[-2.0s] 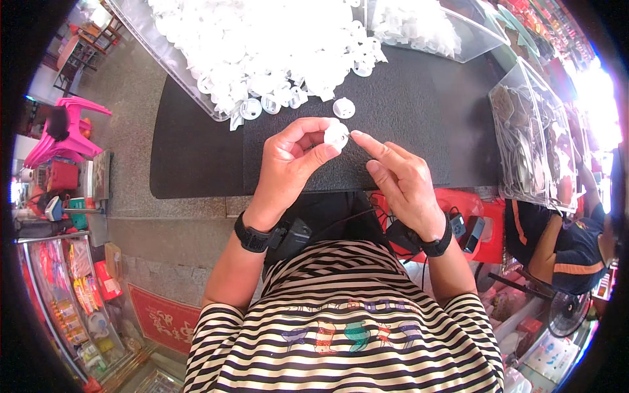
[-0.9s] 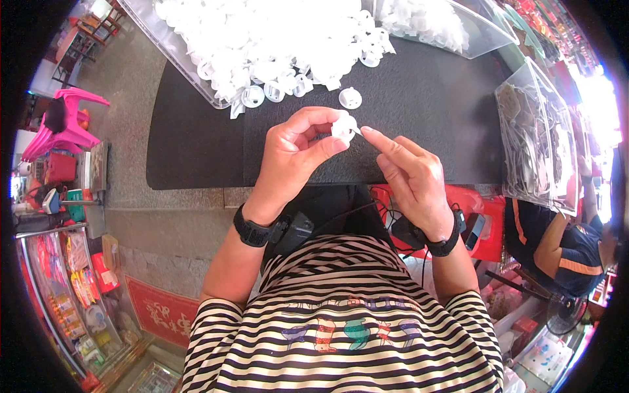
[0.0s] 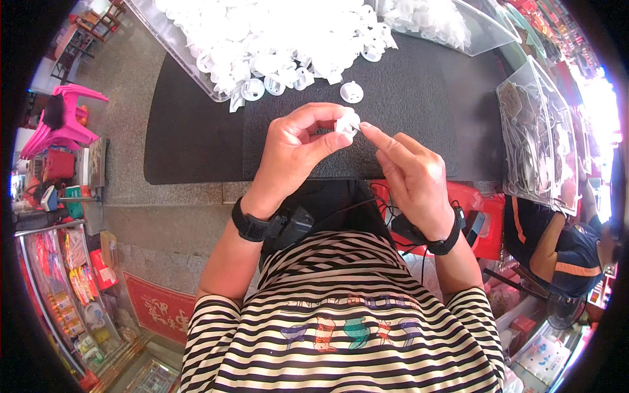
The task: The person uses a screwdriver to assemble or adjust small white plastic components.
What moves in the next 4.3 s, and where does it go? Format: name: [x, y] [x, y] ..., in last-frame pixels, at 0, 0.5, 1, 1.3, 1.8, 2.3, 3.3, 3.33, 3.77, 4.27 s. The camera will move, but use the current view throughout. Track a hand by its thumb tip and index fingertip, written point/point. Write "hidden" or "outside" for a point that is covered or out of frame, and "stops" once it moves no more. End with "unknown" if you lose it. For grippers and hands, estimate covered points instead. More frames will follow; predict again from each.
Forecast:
small round white plastic component: [347, 124] [349, 126] [350, 127] [351, 131] [351, 130] [352, 134] stops
left hand: [347, 138]/[348, 115] [349, 140]/[351, 116] [350, 142]/[353, 121] [352, 144]/[356, 123] [351, 141]/[355, 121] [354, 146]/[358, 128] [353, 147]/[358, 127] [353, 147]/[357, 127] [352, 142]/[356, 123] [353, 151]/[358, 126]
right hand: [384, 157]/[368, 127] [402, 157]/[380, 126] [397, 162]/[373, 130] [398, 160]/[371, 130] [402, 157]/[379, 130] [401, 160]/[375, 133] stops

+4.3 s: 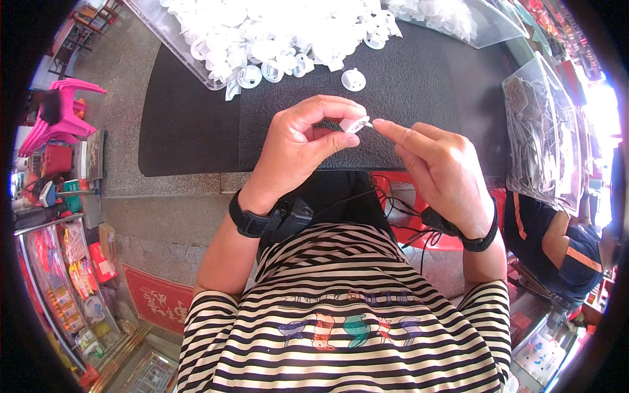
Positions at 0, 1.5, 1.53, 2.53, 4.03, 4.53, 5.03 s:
screwdriver with yellow and black handle: [370, 125] [359, 124] [359, 124] [359, 128] [360, 124] [385, 119] outside
left hand: [355, 140]/[361, 114] [350, 133]/[353, 105] [350, 134]/[353, 105] [352, 137]/[356, 111] [349, 130]/[353, 108] [350, 130]/[356, 110] [330, 132]/[336, 96]
right hand: [407, 152]/[382, 124] [399, 158]/[369, 126] [398, 159]/[369, 126] [392, 162]/[369, 129] [394, 153]/[373, 125] [372, 133]/[373, 89] outside

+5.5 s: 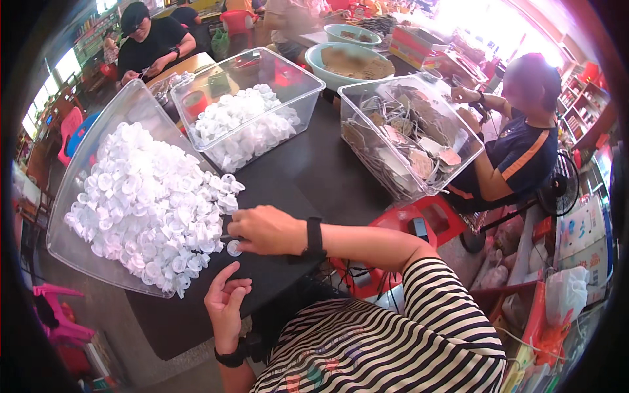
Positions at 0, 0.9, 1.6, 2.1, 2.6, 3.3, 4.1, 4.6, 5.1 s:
small round white plastic component: [234, 249] [234, 271] [233, 273] [239, 270] [245, 262] [244, 264] [244, 265] [236, 263] [236, 262]
screwdriver with yellow and black handle: [229, 237] [225, 262] [237, 269] [249, 255] [256, 240] [259, 245] [261, 246] [269, 235] [248, 253]
left hand: [243, 287]/[233, 265] [227, 277]/[215, 260] [222, 275]/[224, 263] [239, 276]/[234, 262] [244, 269]/[237, 252] [250, 270]/[240, 253] [249, 271]/[243, 256] [239, 269]/[235, 253] [238, 269]/[233, 252]
right hand: [240, 246]/[238, 234] [241, 277]/[232, 263] [239, 281]/[232, 264] [244, 270]/[242, 260] [248, 258]/[246, 251] [250, 262]/[254, 257] [249, 263]/[255, 261] [263, 248]/[252, 229] [276, 263]/[250, 249]

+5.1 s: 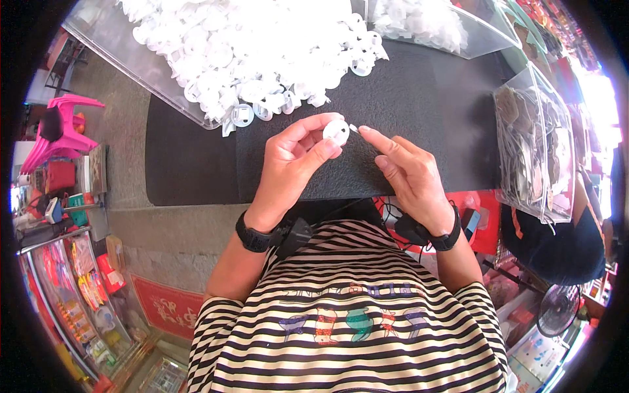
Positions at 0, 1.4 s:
left hand: [332, 142]/[335, 117] [342, 154]/[343, 126]

